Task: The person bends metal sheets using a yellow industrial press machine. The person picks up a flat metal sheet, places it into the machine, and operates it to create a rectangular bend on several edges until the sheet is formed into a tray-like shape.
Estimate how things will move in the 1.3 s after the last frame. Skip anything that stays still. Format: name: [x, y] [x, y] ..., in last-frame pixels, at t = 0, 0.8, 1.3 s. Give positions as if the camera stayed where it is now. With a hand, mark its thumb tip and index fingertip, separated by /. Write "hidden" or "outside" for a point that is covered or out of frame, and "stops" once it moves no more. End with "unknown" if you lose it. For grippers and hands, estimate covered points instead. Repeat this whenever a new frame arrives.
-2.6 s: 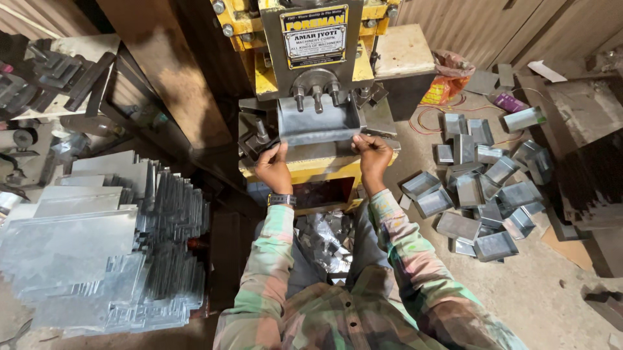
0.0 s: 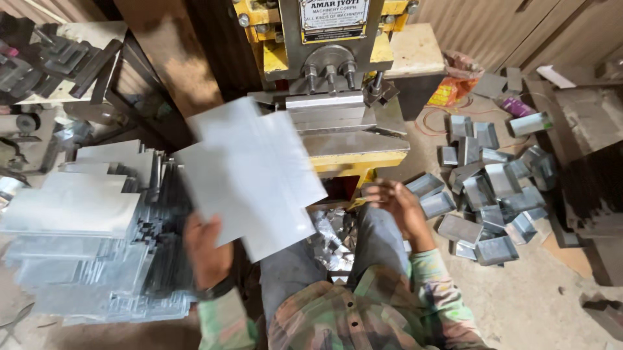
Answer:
flat notched metal sheet: [250, 177] [342, 157] [334, 160]
left hand: [214, 220]/[216, 211] [306, 182]/[295, 166] [294, 164]/[298, 154]
right hand: [400, 185]/[379, 182] [369, 173]/[368, 168] [369, 169]/[376, 153]

